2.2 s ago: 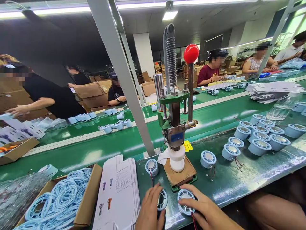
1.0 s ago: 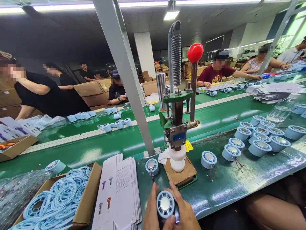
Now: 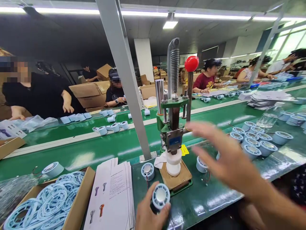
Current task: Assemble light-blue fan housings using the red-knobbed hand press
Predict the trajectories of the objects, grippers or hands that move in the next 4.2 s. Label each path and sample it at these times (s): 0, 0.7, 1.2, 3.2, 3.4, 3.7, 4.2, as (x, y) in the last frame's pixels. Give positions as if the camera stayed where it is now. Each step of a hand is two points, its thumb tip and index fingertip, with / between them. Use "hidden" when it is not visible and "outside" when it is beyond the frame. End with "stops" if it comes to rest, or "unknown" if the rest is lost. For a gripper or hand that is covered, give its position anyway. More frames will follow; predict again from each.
light-blue fan housing with wires: (161, 197) (173, 165) (206, 158) stops
light-blue fan grille ring: (161, 195) hidden hidden (206, 155) stops
light-blue fan housing with wires: (148, 171) (148, 171) (149, 172) (155, 185) (151, 185) (174, 211) (178, 212)
light-blue fan grille ring: hidden hidden hidden hidden (134, 193) (155, 205) (157, 209)
red-knobbed press lever: (192, 63) (211, 71) (234, 80) (191, 63) stops
left hand: (164, 202)/(158, 183) (173, 171)/(164, 151) (149, 179)/(152, 162) unknown

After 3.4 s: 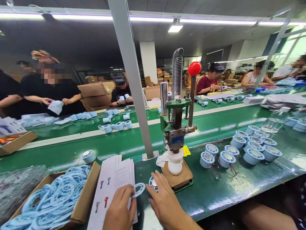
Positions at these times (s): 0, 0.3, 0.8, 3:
light-blue fan housing with wires: (154, 183) (175, 209) (179, 210) (211, 172)
light-blue fan grille ring: (138, 190) (157, 203) (158, 207) hidden
light-blue fan housing with wires: (88, 156) (88, 156) (88, 156) (117, 146)
red-knobbed press lever: (194, 68) (194, 68) (194, 68) (218, 77)
left hand: (134, 201)/(139, 196) (145, 215)/(156, 209) (158, 216)/(157, 190) (126, 143)/(122, 142)
right hand: (159, 201)/(149, 191) (177, 217)/(169, 202) (183, 221)/(177, 195) (229, 68)/(210, 70)

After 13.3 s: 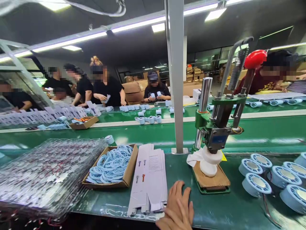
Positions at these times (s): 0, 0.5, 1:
left hand: (190, 200)/(190, 189) (166, 177)/(168, 169) (121, 164)/(123, 159)
right hand: (161, 202)/(157, 192) (179, 187)/(175, 175) (153, 182)/(156, 171)

